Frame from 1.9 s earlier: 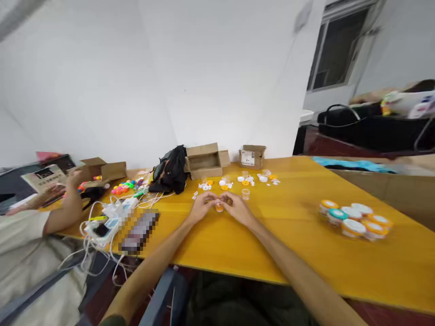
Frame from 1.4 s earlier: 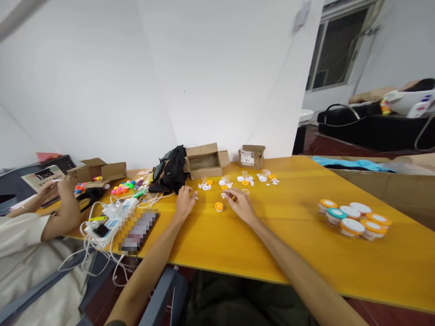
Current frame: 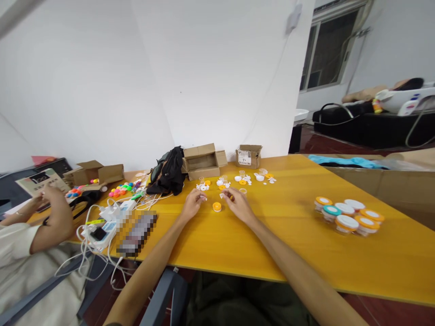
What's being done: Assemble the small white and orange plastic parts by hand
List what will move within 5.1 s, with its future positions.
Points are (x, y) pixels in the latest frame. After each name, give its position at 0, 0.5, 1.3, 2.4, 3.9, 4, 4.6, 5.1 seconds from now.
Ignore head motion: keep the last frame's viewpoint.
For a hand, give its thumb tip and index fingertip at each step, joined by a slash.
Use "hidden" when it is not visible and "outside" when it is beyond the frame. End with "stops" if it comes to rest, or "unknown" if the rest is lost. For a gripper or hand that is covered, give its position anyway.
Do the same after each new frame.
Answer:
tiny white plastic piece: (203, 197) (199, 192) (196, 193) (211, 197) (213, 201) stops
left hand: (204, 199)/(208, 198) (197, 194)/(202, 196) (194, 194)/(198, 199) (215, 199)/(216, 199) (219, 204)/(213, 199) stops
right hand: (222, 195)/(219, 196) (223, 194)/(216, 195) (223, 194)/(217, 195) (220, 197)/(218, 199) (216, 200)/(210, 202) stops

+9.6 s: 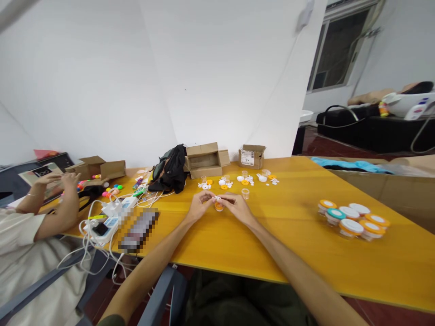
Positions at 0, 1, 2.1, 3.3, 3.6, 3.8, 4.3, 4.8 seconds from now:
right hand: (216, 199)/(211, 200) (218, 197)/(214, 199) (223, 193)/(220, 194) (220, 194)/(220, 197) (218, 196)/(215, 200) (217, 196)/(217, 199) (218, 199)/(215, 200) (217, 202)/(215, 198)

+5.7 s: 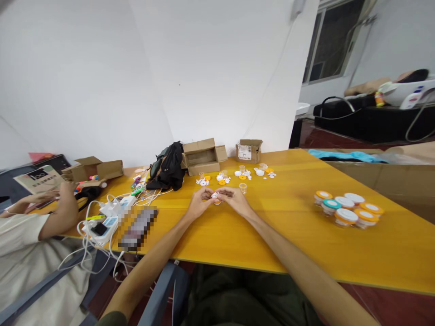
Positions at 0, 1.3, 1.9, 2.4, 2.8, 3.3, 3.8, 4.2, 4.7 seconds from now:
left hand: (221, 200)/(215, 196) (217, 196)/(214, 196) (216, 196)/(213, 193) (215, 194)/(212, 192) (218, 197)/(214, 194) (220, 206)/(218, 199) stops

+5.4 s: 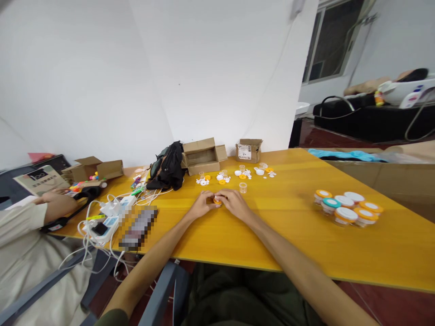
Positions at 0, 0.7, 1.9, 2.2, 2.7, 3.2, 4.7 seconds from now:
small clear plastic cup: (243, 187) (243, 187) (224, 196) (223, 195) (219, 197) stops
right hand: (216, 197)/(211, 200) (215, 197)/(211, 200) (223, 200)/(218, 195) (222, 198)/(218, 196) (221, 199)/(213, 196) (221, 199)/(213, 198) (218, 197)/(220, 203)

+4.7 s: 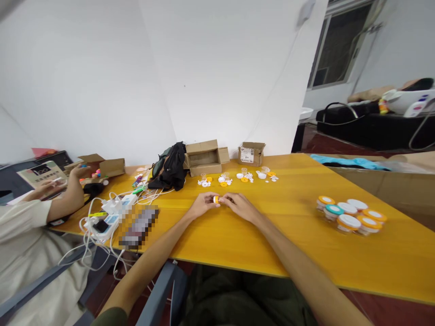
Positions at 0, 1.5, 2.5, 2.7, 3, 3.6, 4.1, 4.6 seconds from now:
left hand: (222, 207)/(220, 198) (222, 206)/(220, 198) (218, 196)/(219, 201) (219, 198)/(221, 199) (222, 203)/(221, 197) stops

